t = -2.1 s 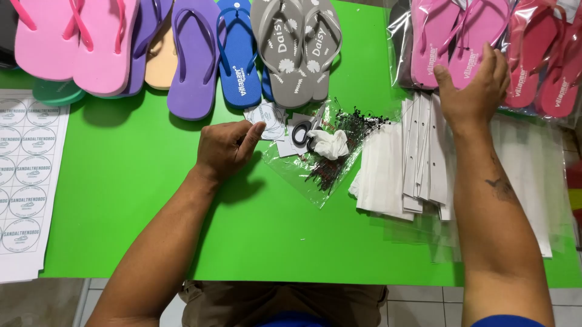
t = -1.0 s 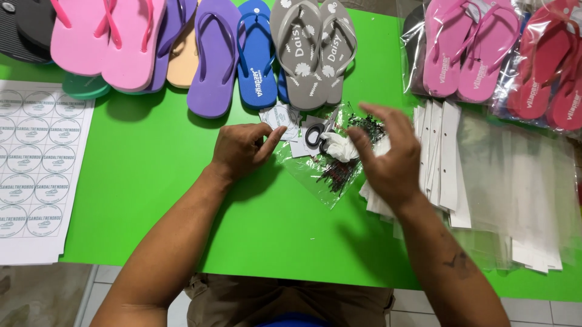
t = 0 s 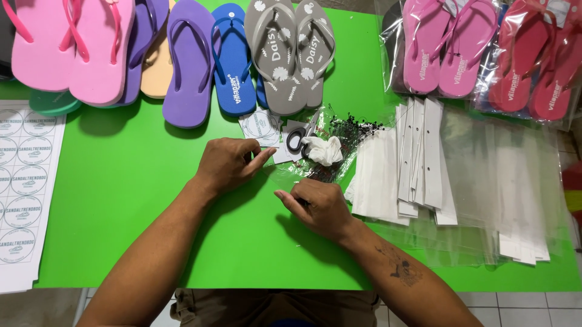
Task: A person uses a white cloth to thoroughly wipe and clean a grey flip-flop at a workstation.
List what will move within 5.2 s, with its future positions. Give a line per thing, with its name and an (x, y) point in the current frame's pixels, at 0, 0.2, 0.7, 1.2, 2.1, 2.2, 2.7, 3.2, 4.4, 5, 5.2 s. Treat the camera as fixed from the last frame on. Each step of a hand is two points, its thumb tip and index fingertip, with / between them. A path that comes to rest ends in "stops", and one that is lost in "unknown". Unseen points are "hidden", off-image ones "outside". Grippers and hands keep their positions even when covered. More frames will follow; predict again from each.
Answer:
white cloth: (323, 150) (323, 150) (323, 150) (323, 150) (323, 150) (323, 150) (320, 154) (320, 160) (320, 170) (314, 159) (311, 157)
left hand: (271, 150)/(254, 158) (271, 151)/(255, 159) (271, 150)/(255, 157) (271, 150)/(255, 157) (276, 150)/(260, 160) (274, 150)/(259, 161) (267, 139)/(253, 152) (263, 137)/(253, 152) (302, 159)/(289, 171) (306, 164)/(304, 158) (299, 158)/(300, 148)
right hand: (279, 192)/(297, 206) (281, 192)/(299, 205) (287, 188)/(304, 204) (286, 189)/(303, 205) (304, 174)/(312, 188) (317, 161)/(327, 156) (313, 161)/(326, 144) (314, 161)/(320, 151) (321, 169)/(332, 151) (322, 163)/(332, 140) (323, 160)/(325, 145)

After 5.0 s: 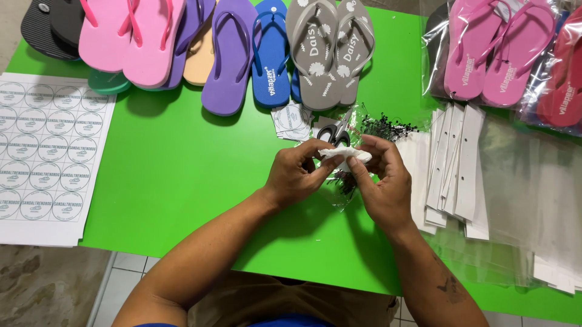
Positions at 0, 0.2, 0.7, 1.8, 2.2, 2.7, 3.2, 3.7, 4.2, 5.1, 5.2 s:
white cloth: (345, 155) (342, 153) (339, 155) (337, 153) (341, 150) (332, 142) (337, 147) (331, 147) (349, 155) (340, 167) (342, 174)
left hand: (336, 159)/(334, 153) (330, 153)/(331, 143) (334, 146)/(331, 150) (324, 139)/(322, 151) (332, 157)/(327, 156) (325, 146)/(320, 137) (329, 146)/(323, 145) (326, 153)/(321, 139) (336, 159)/(328, 152) (319, 147)/(323, 142) (344, 164)/(334, 137)
right hand: (352, 160)/(364, 138) (353, 157)/(357, 143) (358, 153)/(367, 131) (361, 160)/(360, 148) (345, 156)/(344, 165) (345, 165)/(346, 172) (350, 161)/(355, 164) (354, 157)/(364, 145) (358, 157)/(364, 161) stops

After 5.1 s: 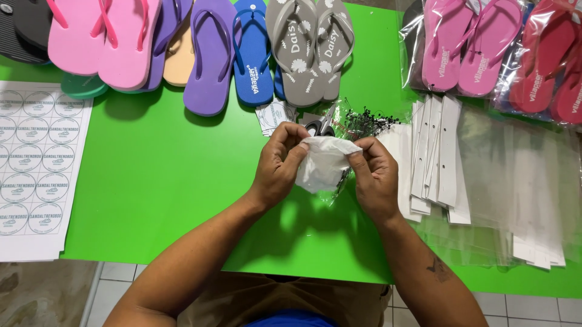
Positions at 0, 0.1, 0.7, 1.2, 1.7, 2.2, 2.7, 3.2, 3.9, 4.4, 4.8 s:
white cloth: (326, 162) (328, 168) (336, 157) (328, 163) (315, 168) (331, 152) (332, 134) (333, 173) (313, 183) (326, 174) (318, 172)
left hand: (305, 143)/(308, 137) (329, 158)/(319, 132) (309, 137)/(313, 137) (307, 131)/(308, 130) (300, 126)/(302, 137) (303, 138)/(286, 106) (296, 130)/(292, 125) (316, 149)/(329, 137) (316, 145)/(326, 150) (323, 171)/(325, 160) (314, 161)/(323, 149)
right hand: (351, 148)/(347, 152) (347, 149)/(346, 153) (373, 140)/(370, 142) (370, 136)/(360, 145) (336, 153)/(334, 156) (385, 135)/(371, 147) (342, 153)/(356, 139) (365, 144)/(371, 142) (329, 166)/(325, 150) (342, 154)/(351, 155) (335, 170)/(326, 154)

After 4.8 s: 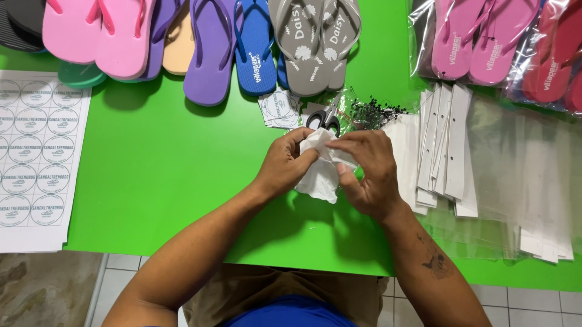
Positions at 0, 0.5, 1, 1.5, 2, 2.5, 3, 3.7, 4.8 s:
white cloth: (322, 163) (330, 160) (325, 158) (323, 148) (329, 145) (337, 149) (338, 151) (340, 148) (332, 161)
grey Daisy flip-flop: (299, 35) (299, 35) (299, 35) (299, 35) (299, 35) (299, 35) (299, 35) (299, 35) (318, 107)
left hand: (318, 152)/(327, 139) (330, 154)/(326, 153) (326, 150)/(329, 136) (318, 147)/(316, 123) (321, 137)/(319, 122) (334, 148)/(330, 137) (327, 140)/(323, 130) (277, 56)/(261, 45) (294, 103)/(288, 73)
right hand: (341, 161)/(331, 144) (342, 143)/(348, 140) (330, 158)/(331, 134) (334, 156)/(335, 140) (335, 154)/(335, 140) (330, 155)/(340, 146) (331, 146)/(336, 140) (334, 151)/(335, 139) (330, 166)/(329, 157)

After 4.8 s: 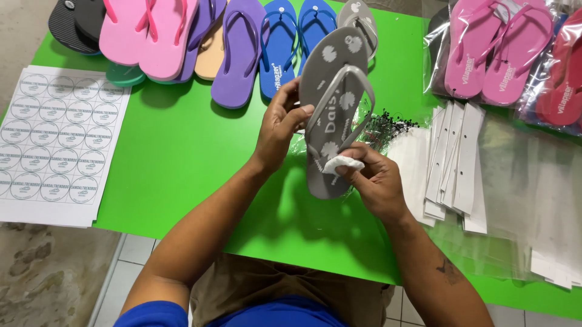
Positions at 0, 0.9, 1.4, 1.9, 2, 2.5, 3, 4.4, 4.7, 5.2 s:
white cloth: (343, 164) (371, 148) (358, 152) (343, 162) (348, 162) (334, 169) (372, 153) (351, 155) (345, 159) (327, 175)
grey Daisy flip-flop: (332, 113) (313, 158) (310, 150) (306, 143) (306, 143) (311, 142) (317, 156) (330, 162) (327, 162) (322, 159)
left hand: (310, 107)/(307, 82) (315, 127)/(331, 141) (304, 109)/(330, 127) (288, 101)/(317, 109) (288, 95)/(319, 107) (304, 105)/(329, 127) (327, 139)/(336, 124) (331, 146)/(337, 120) (328, 141)/(337, 123) (320, 138)/(334, 128)
right hand: (340, 169)/(340, 161) (366, 147)/(369, 137) (358, 155)/(356, 142) (344, 166)/(342, 153) (345, 163)/(349, 149) (334, 169)/(330, 156) (365, 155)/(369, 144) (356, 156)/(352, 150) (347, 166)/(344, 152) (326, 183)/(327, 173)

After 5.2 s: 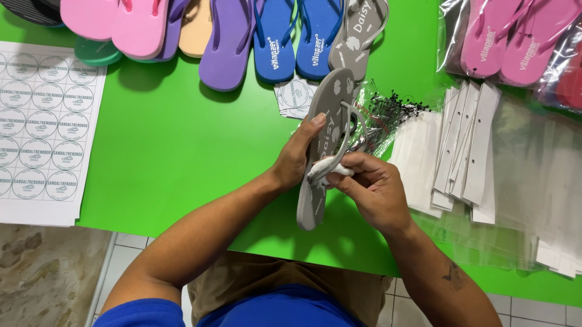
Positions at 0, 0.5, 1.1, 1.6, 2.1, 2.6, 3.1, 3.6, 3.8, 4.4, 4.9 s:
white cloth: (331, 168) (406, 139) (386, 135) (393, 134) (387, 135) (375, 137) (395, 135) (360, 145) (367, 140) (349, 152) (372, 149)
grey Daisy flip-flop: (325, 148) (330, 154) (332, 171) (328, 160) (329, 169) (322, 173) (321, 159) (332, 173) stops
left hand: (323, 126)/(339, 114) (329, 122)/(346, 127) (351, 163)/(351, 158) (345, 152)/(344, 145) (342, 173)/(348, 152) (345, 177)/(349, 160) (345, 160)/(348, 142) (346, 191)/(352, 163) (347, 189)/(351, 161) (346, 196)/(353, 165) (348, 191)/(352, 161)
right hand: (330, 178)/(331, 166) (404, 147)/(410, 135) (384, 131)/(384, 119) (393, 131)/(397, 122) (388, 132)/(390, 123) (374, 136)/(371, 132) (396, 134)/(392, 127) (361, 145)/(354, 140) (366, 139)/(361, 135) (351, 151)/(343, 146) (368, 143)/(363, 144)

